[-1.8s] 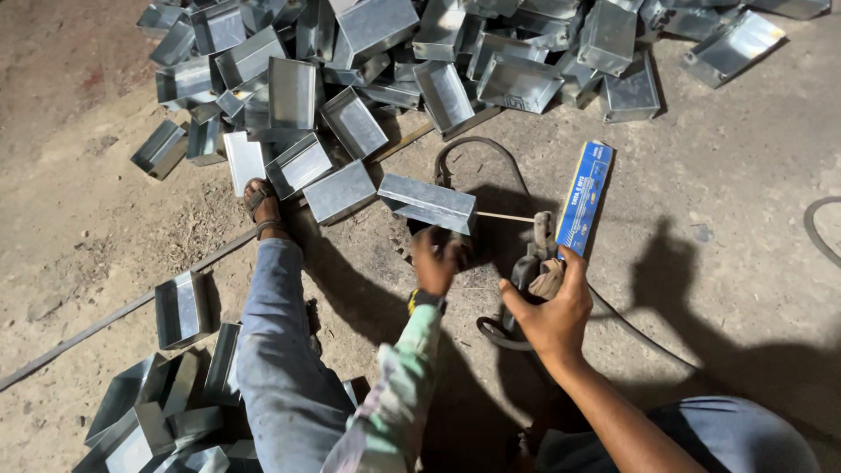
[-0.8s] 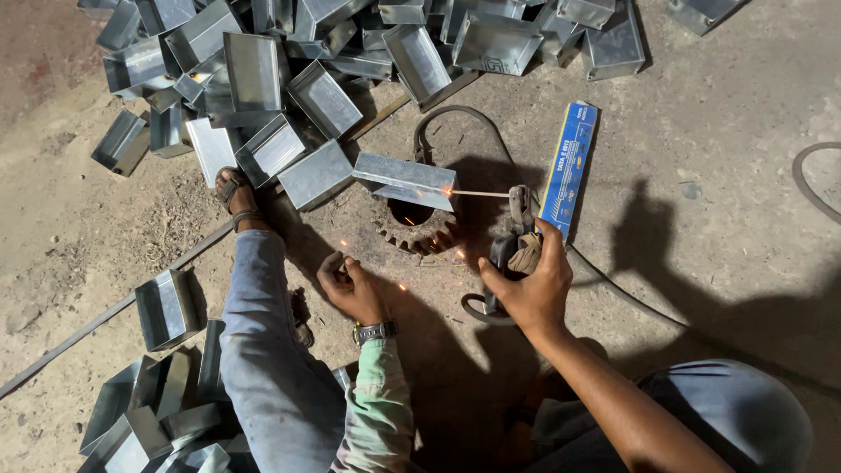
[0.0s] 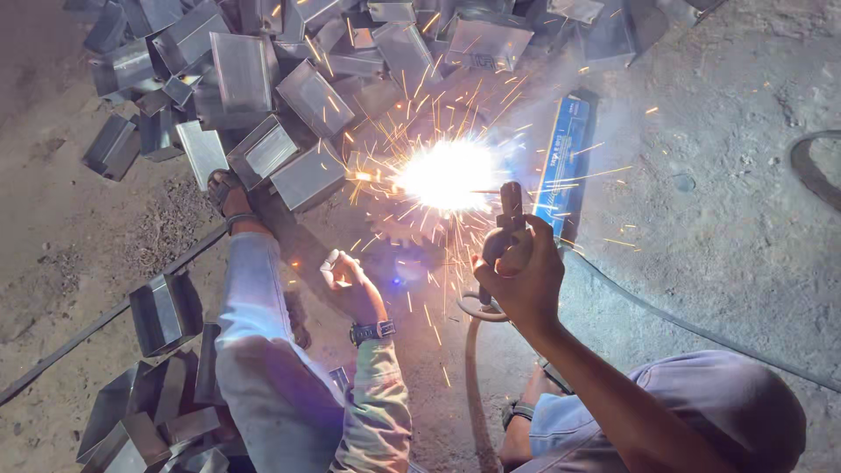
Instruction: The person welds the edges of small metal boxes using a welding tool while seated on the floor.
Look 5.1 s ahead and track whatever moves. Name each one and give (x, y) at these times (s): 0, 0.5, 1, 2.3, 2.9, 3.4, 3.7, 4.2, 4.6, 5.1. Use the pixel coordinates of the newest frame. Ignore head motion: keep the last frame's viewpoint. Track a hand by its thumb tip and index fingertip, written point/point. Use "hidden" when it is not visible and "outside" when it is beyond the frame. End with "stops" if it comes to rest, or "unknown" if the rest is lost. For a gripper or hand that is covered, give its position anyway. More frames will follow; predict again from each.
welding electrode holder with rod: (506, 231) (526, 230) (518, 236) (503, 235) (499, 234) (530, 223) (512, 231) (505, 234) (501, 238) (495, 241)
small galvanized metal box: (401, 177) (397, 180) (392, 190) (388, 188) (388, 188) (397, 187) (399, 211) (398, 205) (388, 185) (391, 187)
left hand: (347, 256)/(340, 253) (372, 173)/(363, 174) (412, 174)/(412, 171) (313, 257)/(307, 250) (322, 253)/(318, 247) (406, 200)/(394, 164) (412, 241)/(409, 236) (389, 189)/(388, 188) (371, 189)/(365, 192) (318, 253)/(303, 255)
right hand: (477, 259)/(523, 217) (491, 250)/(548, 222) (483, 255)/(541, 223) (470, 260)/(516, 223) (471, 263)/(516, 223) (490, 239)/(545, 214) (479, 250)/(532, 219) (472, 259)/(523, 222) (469, 264)/(518, 225) (468, 268)/(514, 227)

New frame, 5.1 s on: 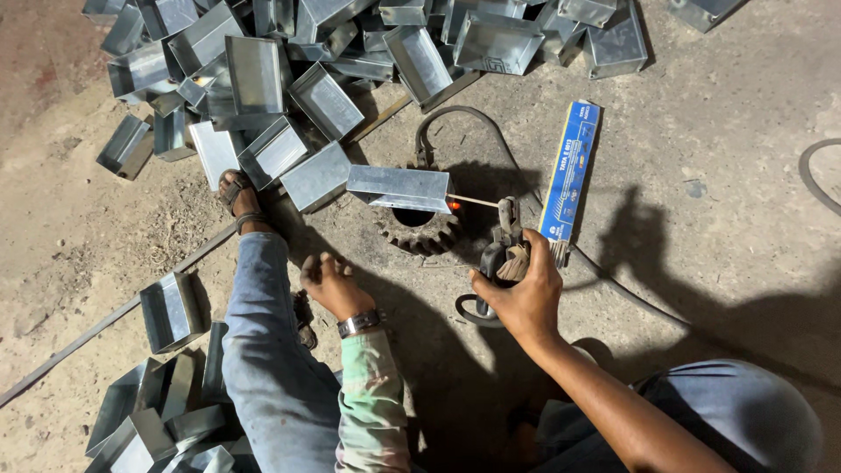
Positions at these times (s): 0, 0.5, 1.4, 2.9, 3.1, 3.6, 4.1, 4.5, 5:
welding electrode holder with rod: (503, 246) (504, 246) (524, 234) (509, 254) (509, 255) (512, 250) (535, 236) stops
small galvanized metal box: (398, 188) (398, 188) (398, 188) (398, 188) (398, 188) (398, 188) (407, 203) (366, 156) (176, 22)
left hand: (326, 255)/(311, 256) (326, 254)/(310, 256) (370, 201)/(360, 203) (341, 239)/(339, 233) (342, 237)/(341, 232) (352, 232)/(347, 222) (411, 217)/(418, 193) (349, 145)/(340, 140) (171, 270)/(129, 260)
right hand: (476, 272)/(523, 231) (474, 272)/(516, 233) (487, 257)/(541, 225) (470, 276)/(518, 248) (469, 276)/(520, 245) (474, 269)/(525, 240) (497, 247)/(561, 229) (505, 241)/(570, 227) (506, 244)/(569, 227)

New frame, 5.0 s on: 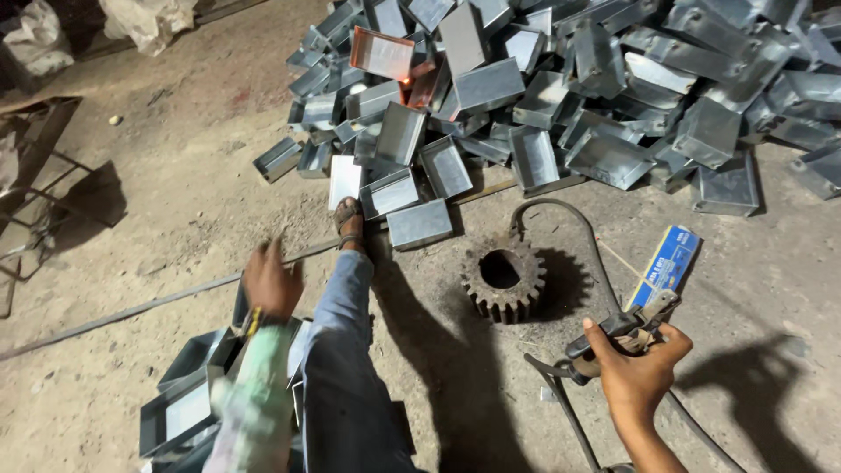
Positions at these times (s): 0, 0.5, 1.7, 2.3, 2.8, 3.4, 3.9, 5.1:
welding electrode holder with rod: (626, 331) (599, 354) (597, 331) (585, 330) (587, 328) (586, 327) (588, 328) (597, 328)
small galvanized metal box: hidden (197, 468) (508, 253) (513, 250) (513, 250) (513, 250) (513, 250) (500, 250)
left hand: (300, 256)/(278, 238) (254, 460)/(251, 453) (486, 247)/(480, 245) (412, 313)/(401, 310) (414, 313)/(402, 310) (410, 315)/(401, 311) (416, 315)/(405, 311) (483, 238)/(467, 231)
right hand: (592, 325)/(659, 329) (576, 336)/(626, 324) (558, 343)/(618, 327) (548, 343)/(608, 323) (547, 340)/(608, 319) (549, 342)/(604, 321) (549, 347)/(595, 323) (556, 337)/(617, 327)

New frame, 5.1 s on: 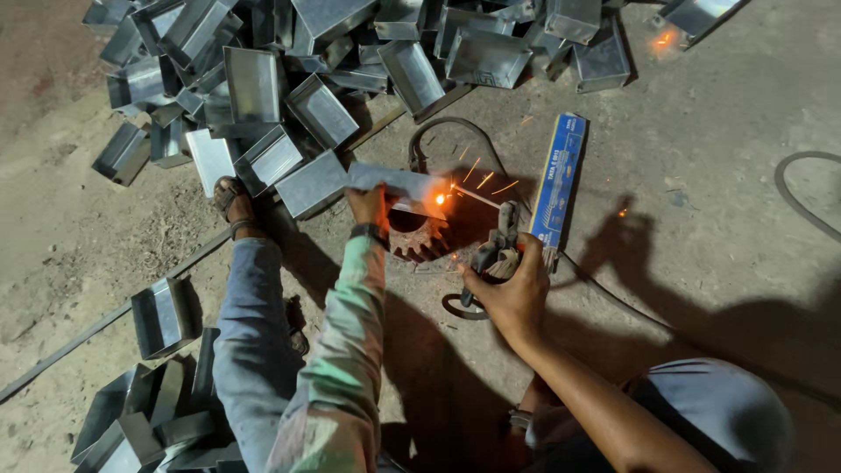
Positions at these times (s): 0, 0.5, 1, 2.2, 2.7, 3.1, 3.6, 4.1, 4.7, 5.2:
small galvanized metal box: (398, 189) (402, 204) (392, 200) (402, 196) (399, 225) (399, 220) (394, 197) stops
left hand: (383, 179)/(364, 176) (411, 184)/(411, 179) (336, 238)/(333, 230) (409, 219)/(387, 181) (421, 252)/(417, 242) (392, 198)/(388, 196) (366, 215)/(358, 218) (347, 260)/(334, 259) (350, 258)/(338, 258) (371, 219)/(368, 216)
right hand: (464, 266)/(517, 238) (463, 266)/(517, 235) (458, 270)/(507, 236) (467, 258)/(522, 228) (461, 264)/(513, 231) (461, 267)/(509, 230) (455, 271)/(503, 234) (456, 273)/(498, 234) (452, 274)/(494, 233) (468, 261)/(517, 228)

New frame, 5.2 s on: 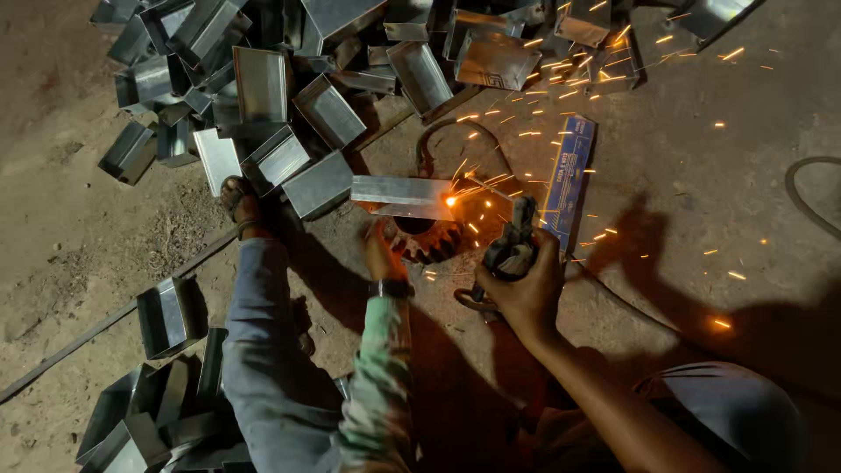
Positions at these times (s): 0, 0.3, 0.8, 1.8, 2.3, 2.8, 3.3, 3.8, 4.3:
welding electrode holder with rod: (513, 243) (513, 246) (503, 251) (504, 247) (503, 247) (532, 230) (535, 235) (540, 233) (529, 248)
small galvanized metal box: (402, 197) (405, 188) (415, 208) (410, 209) (410, 209) (427, 207) (416, 233) outside hidden
left hand: (378, 222)/(374, 218) (390, 176)/(377, 163) (414, 195)/(416, 186) (351, 244)/(349, 236) (362, 244)/(359, 235) (415, 223)/(400, 196) (410, 235)/(411, 225) (190, 148)/(137, 127) (211, 451)/(194, 446)
right hand: (479, 265)/(529, 232) (476, 263)/(530, 236) (470, 273)/(524, 241) (471, 268)/(519, 236) (471, 267)/(514, 237) (494, 242)/(549, 221) (500, 241)/(558, 227) (505, 237)/(565, 224) (506, 244)/(558, 227)

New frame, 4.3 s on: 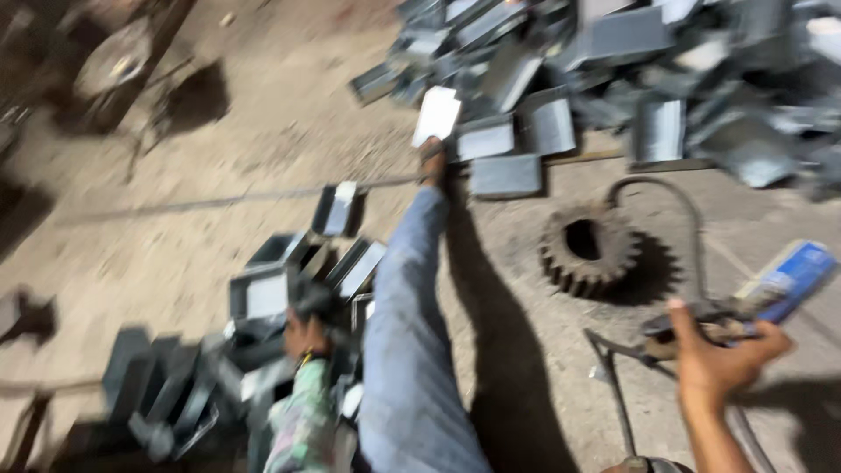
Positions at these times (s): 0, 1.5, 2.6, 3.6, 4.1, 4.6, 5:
welding electrode holder with rod: (703, 328) (702, 317) (671, 310) (672, 310) (676, 307) (691, 313) (675, 315)
small galvanized metal box: hidden (597, 215) (620, 214) (620, 214) (620, 214) (593, 218) (594, 231)
left hand: (321, 320)/(313, 309) (609, 257)/(606, 256) (505, 241)/(503, 235) (507, 237)/(502, 235) (522, 239)/(519, 232) (577, 203)/(563, 191) (611, 231)/(614, 226)
right hand: (679, 312)/(751, 327) (662, 309)/(739, 315) (627, 316)/(692, 308) (627, 319)/(690, 305) (632, 314)/(696, 303) (643, 309)/(714, 316) (630, 313)/(703, 317)

